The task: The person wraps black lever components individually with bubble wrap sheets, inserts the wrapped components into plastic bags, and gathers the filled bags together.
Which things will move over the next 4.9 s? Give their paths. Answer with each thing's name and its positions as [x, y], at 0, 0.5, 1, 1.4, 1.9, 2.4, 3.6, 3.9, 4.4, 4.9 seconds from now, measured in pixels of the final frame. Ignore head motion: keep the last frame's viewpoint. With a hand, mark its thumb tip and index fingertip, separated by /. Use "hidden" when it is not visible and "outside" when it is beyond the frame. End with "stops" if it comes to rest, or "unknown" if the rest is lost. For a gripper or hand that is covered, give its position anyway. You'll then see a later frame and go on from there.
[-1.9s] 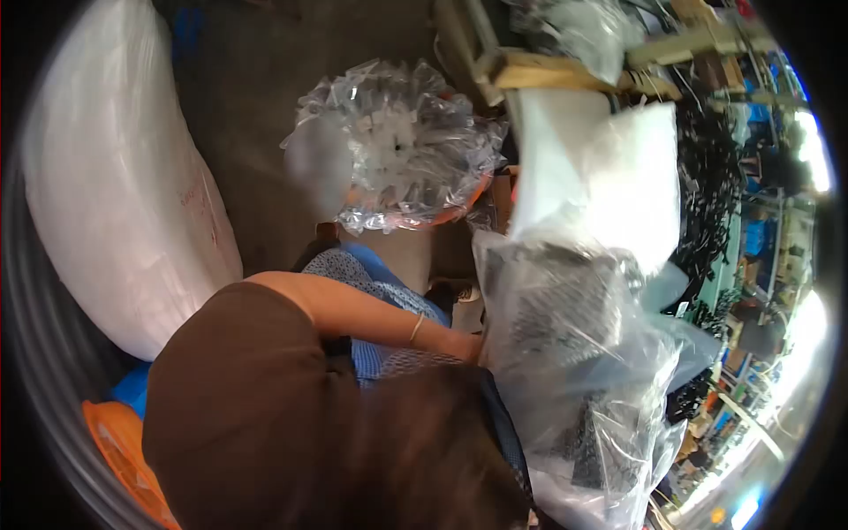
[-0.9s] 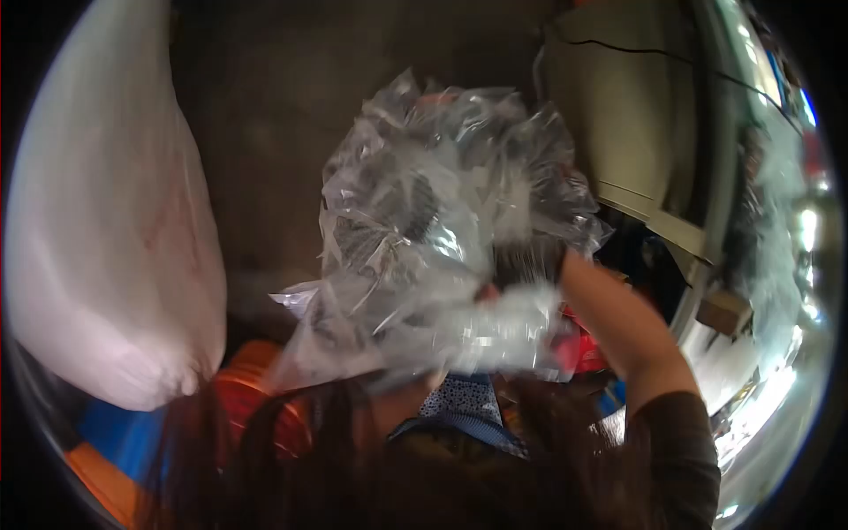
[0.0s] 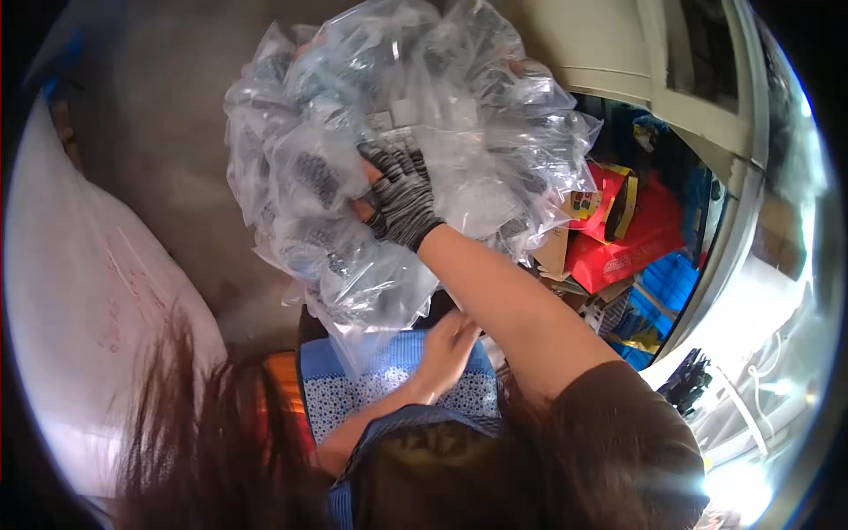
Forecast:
bunch of filled clear plastic bags: [378, 199] [396, 181] [450, 219] [607, 275] stops
black lever component: hidden hidden hidden hidden hidden [705, 336] [718, 394] [736, 363] [741, 382] [740, 404]
bubble wrap sleeve: [735, 284] [735, 284] [735, 284] [735, 284] [735, 284] [735, 284] [746, 297] [748, 296] [764, 343] [766, 376]
left hand: [477, 320]/[475, 306] [353, 183]/[347, 178] [354, 165]/[332, 131] unknown
right hand: [356, 203]/[358, 156] [374, 206]/[363, 164] [491, 250]/[493, 215] [602, 441]/[601, 431] [692, 391]/[689, 387] [692, 353]/[693, 345] [699, 422]/[690, 420] [712, 395]/[702, 392] [718, 408]/[709, 410] [716, 430]/[708, 429]

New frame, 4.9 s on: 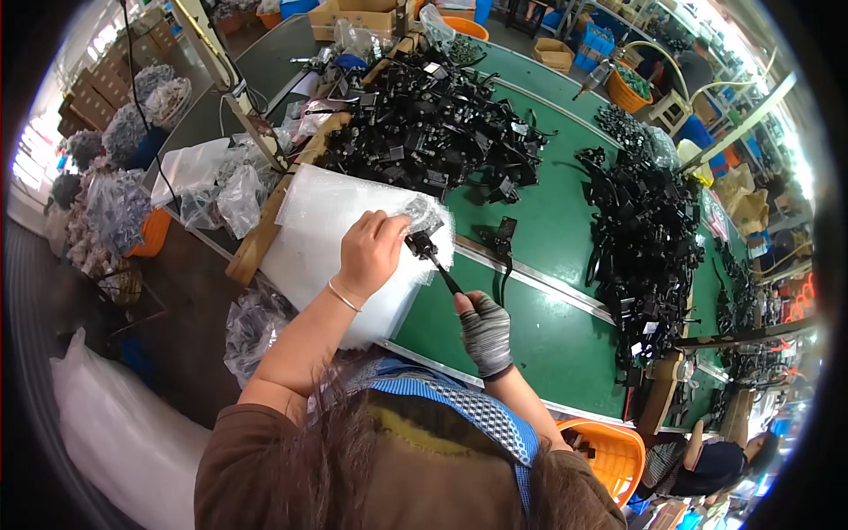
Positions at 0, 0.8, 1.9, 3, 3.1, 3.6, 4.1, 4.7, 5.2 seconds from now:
black lever component: [428, 248] [406, 271] [456, 255] [470, 373] [468, 372] [581, 332] [577, 345] stops
bubble wrap sleeve: [371, 216] [366, 226] [444, 252] [469, 370] [465, 371] [582, 331] [576, 351] stops
bubble wrap sleeve: hidden hidden [471, 176] [511, 335] [508, 337] [409, 228] [396, 224] [378, 188] [365, 201]
left hand: [399, 231]/[404, 221] [373, 231]/[372, 226] [438, 273]/[448, 262] [522, 345]/[532, 315] [525, 335]/[524, 319] [390, 203]/[380, 198] [384, 237]/[377, 212] [337, 176]/[347, 153] [416, 192]/[410, 187]
right hand: [460, 294]/[462, 304] [446, 319]/[448, 328] [472, 298]/[465, 302] [467, 409]/[475, 397] [474, 417]/[479, 406] [562, 361]/[566, 361] [520, 311]/[535, 293] [500, 299]/[512, 294] [505, 293]/[510, 294]

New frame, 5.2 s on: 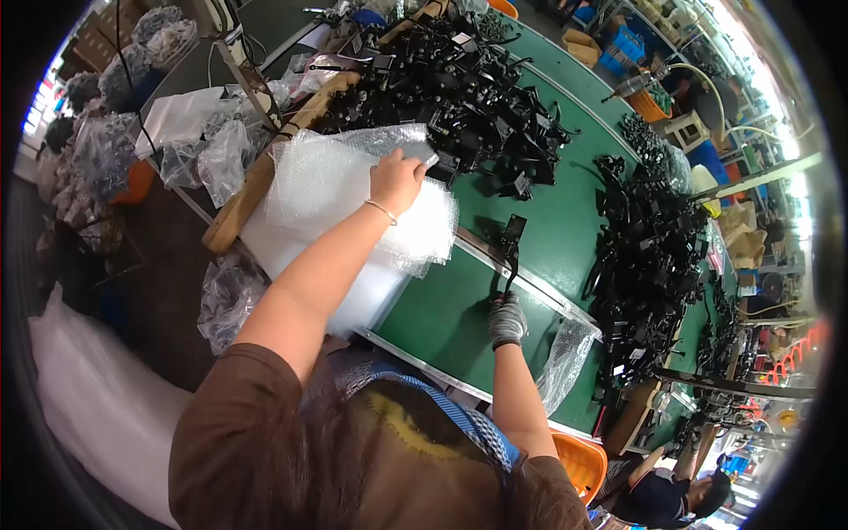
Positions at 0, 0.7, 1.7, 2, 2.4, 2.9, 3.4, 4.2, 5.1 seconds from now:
black lever component: [511, 246] [534, 267] [435, 295] [427, 292] [451, 287] [481, 318] [475, 323] [405, 322] [462, 354]
bubble wrap sleeve: [364, 179] [372, 207] [372, 212] [374, 215] [442, 251] [481, 321] [475, 329] [407, 326] [466, 365]
clear plastic bag: [351, 289] [351, 289] [351, 289] [351, 289] [351, 289] [351, 289] [351, 289] [318, 286] [452, 365]
left hand: [424, 177]/[418, 170] [409, 243]/[400, 236] [416, 257]/[419, 247] [410, 262]/[420, 243] [438, 307]/[456, 280] [465, 378]/[476, 378] [350, 319]/[352, 303] [357, 298]/[359, 292] [439, 365]/[456, 349]
right hand: [501, 297]/[505, 297] [521, 304]/[512, 310] [462, 348]/[453, 355] [448, 345]/[442, 353] [466, 342]/[454, 348] [485, 368]/[464, 367] [458, 361]/[452, 358] [418, 366]/[422, 358] [475, 401]/[465, 396]

